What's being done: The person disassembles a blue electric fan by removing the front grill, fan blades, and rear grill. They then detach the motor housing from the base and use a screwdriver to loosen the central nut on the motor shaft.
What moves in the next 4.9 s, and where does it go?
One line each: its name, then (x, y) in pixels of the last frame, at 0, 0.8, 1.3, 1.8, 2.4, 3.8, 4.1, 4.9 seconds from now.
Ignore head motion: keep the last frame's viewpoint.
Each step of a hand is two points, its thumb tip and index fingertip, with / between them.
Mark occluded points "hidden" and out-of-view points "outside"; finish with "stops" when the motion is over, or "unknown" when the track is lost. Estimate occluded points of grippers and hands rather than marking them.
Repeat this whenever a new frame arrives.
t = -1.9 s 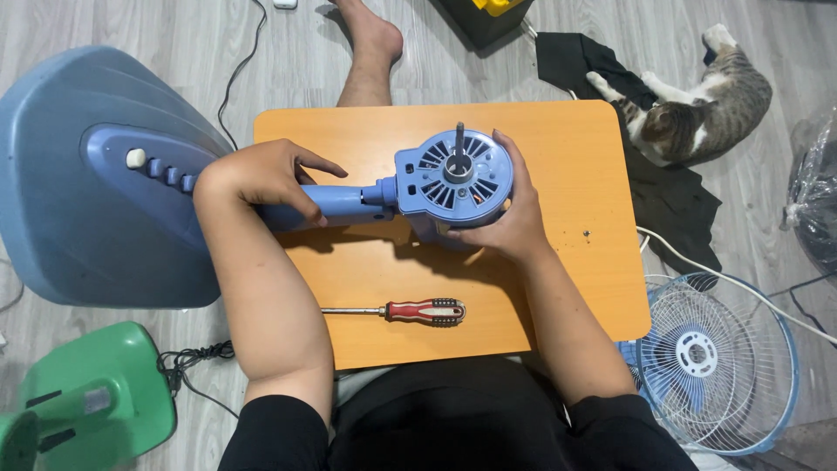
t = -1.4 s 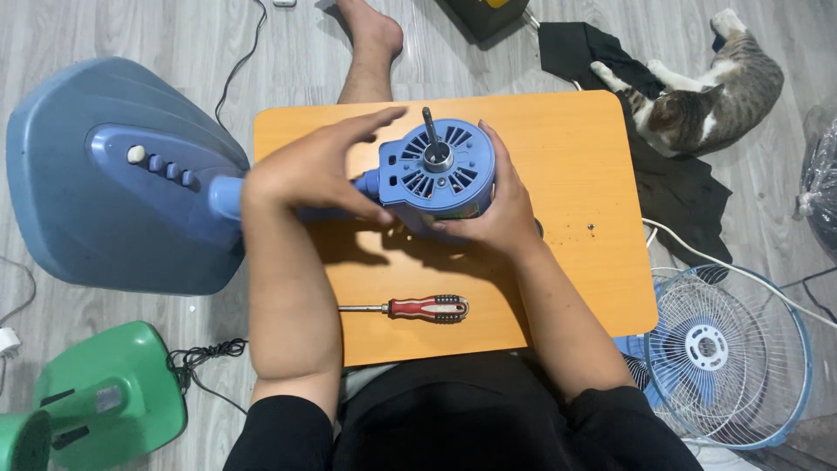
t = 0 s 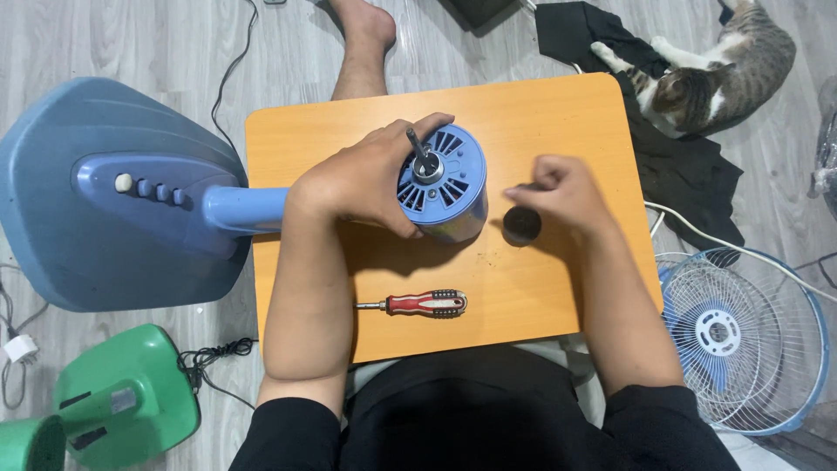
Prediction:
blue electric fan body: (242, 209) (222, 215) (128, 238) (120, 250) (157, 247) (221, 218) (237, 212) (257, 202)
blue plastic motor cover: (460, 220) (449, 198) (406, 150) (488, 146) (624, 111) (586, 123) stops
small black knob pin: hidden hidden hidden hidden (380, 240) (419, 273) (479, 217) hidden
left hand: (417, 241)/(442, 109) (394, 232)/(417, 95) (287, 263)/(246, 57) (292, 245)/(261, 65) (312, 227)/(292, 59) (386, 205)/(402, 65) (401, 211)/(424, 72) (421, 216)/(454, 98)
right hand: (513, 195)/(549, 194) (459, 257)/(478, 142) (415, 227)/(443, 117) (495, 211)/(540, 120) (617, 169)/(636, 122) (437, 276)/(427, 268) (523, 239)/(495, 211) (613, 185)/(628, 173)

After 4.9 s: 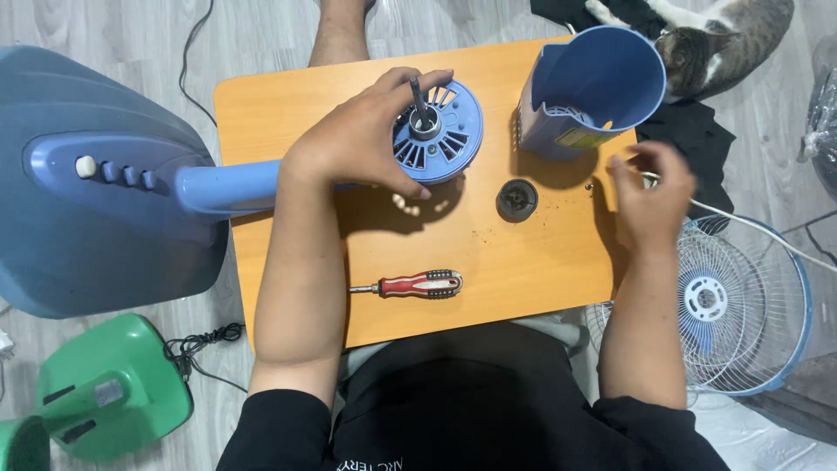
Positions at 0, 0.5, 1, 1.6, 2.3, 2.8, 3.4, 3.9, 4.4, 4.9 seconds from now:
red and white handled screwdriver: (402, 285) (402, 285) (402, 285) (402, 285) (404, 289) (482, 266) (629, 115) (577, 102) (560, 127) (566, 133)
left hand: (410, 199)/(445, 68) (407, 206)/(446, 74) (413, 200)/(443, 67) (426, 194)/(432, 74) (417, 168)/(440, 84) (409, 178)/(437, 87) (412, 198)/(441, 101) (418, 202)/(447, 113) (416, 191)/(446, 101) (429, 193)/(464, 104)
right hand: (612, 162)/(628, 149) (590, 184)/(603, 186) (596, 203)/(604, 179) (521, 199)/(526, 181) (437, 307)/(433, 267) (517, 287)/(503, 244) (745, 116)/(677, 92) (696, 138)/(618, 72) (670, 200)/(592, 106) (694, 191)/(617, 115)

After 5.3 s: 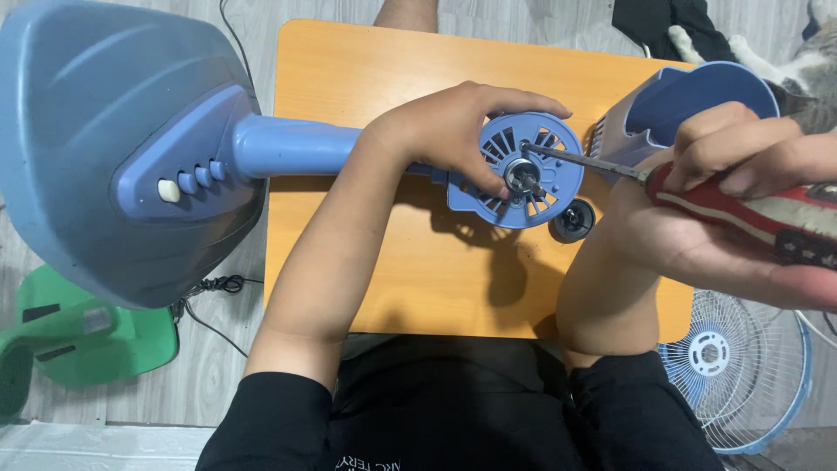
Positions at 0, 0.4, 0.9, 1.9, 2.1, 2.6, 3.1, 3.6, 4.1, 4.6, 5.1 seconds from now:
red and white handled screwdriver: (680, 186) (638, 166) (612, 181) (628, 135) (621, 124) (636, 163) (631, 196) (653, 180) (681, 196) (702, 187) (685, 166)
right hand: (821, 317)/(746, 191) (706, 231)/(748, 97) (662, 267)/(691, 205) (562, 242)/(674, 237) (620, 269)/(726, 264) (668, 205)/(719, 109) (653, 303)/(726, 304) (675, 263)/(815, 123) (702, 297)/(821, 223) (701, 297)/outside (746, 210)/(813, 174)

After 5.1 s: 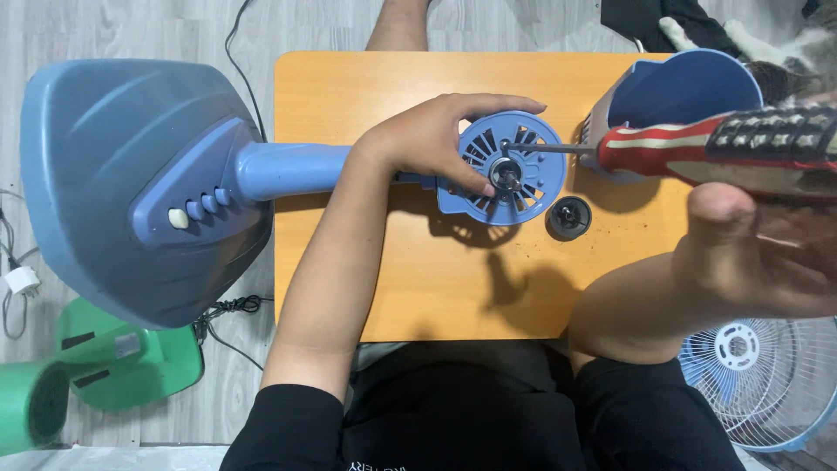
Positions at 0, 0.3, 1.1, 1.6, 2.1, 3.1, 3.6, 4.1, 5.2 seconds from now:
red and white handled screwdriver: (647, 149) (649, 152) (657, 127) (646, 146) (652, 147) (653, 145) (655, 141) (661, 132) (679, 139)
right hand: (722, 188)/(786, 145) (714, 206)/(814, 180) (809, 169)/(819, 135) (776, 195)/(836, 120) (784, 202)/(826, 182) (742, 190)/(800, 147) (755, 164)/(807, 154) (746, 177)/(824, 121) (778, 156)/(806, 139)

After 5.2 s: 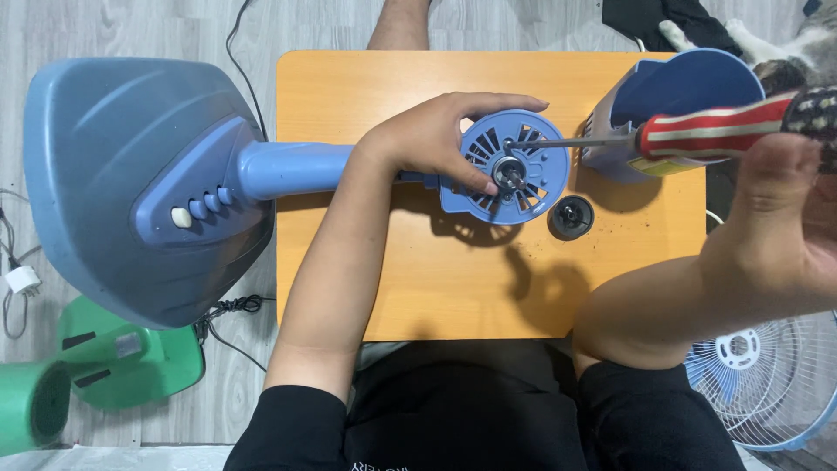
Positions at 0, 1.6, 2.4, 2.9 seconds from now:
red and white handled screwdriver: (680, 136) (714, 137) (695, 125) (678, 144)
left hand: (481, 199)/(537, 106) (483, 169)/(511, 138) (496, 157)/(516, 140) (497, 158)/(518, 138)
right hand: (781, 152)/(809, 134) (814, 138)/(833, 137) (778, 129)/(789, 117) (772, 179)/(813, 147)

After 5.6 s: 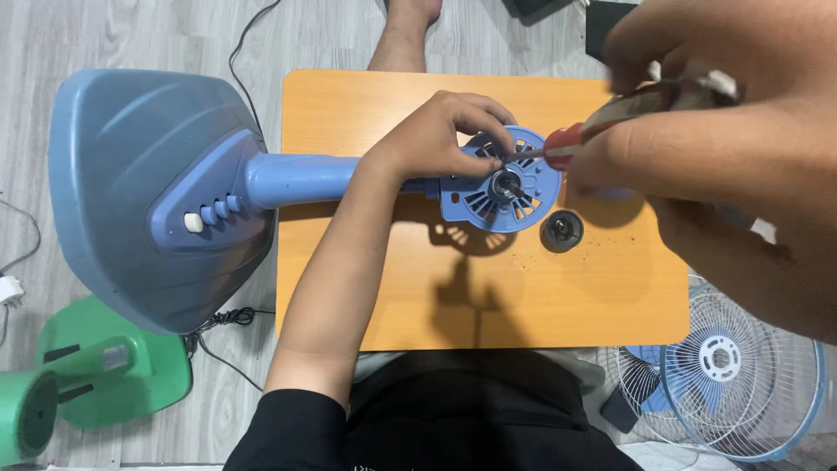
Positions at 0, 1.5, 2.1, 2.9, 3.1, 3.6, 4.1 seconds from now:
blue electric fan body: (286, 179) (280, 153) (278, 172) stops
red and white handled screwdriver: hidden (701, 212) (623, 266) (567, 266) stops
left hand: (491, 168)/(510, 154) (464, 164)/(511, 128) (456, 171)/(489, 97) stops

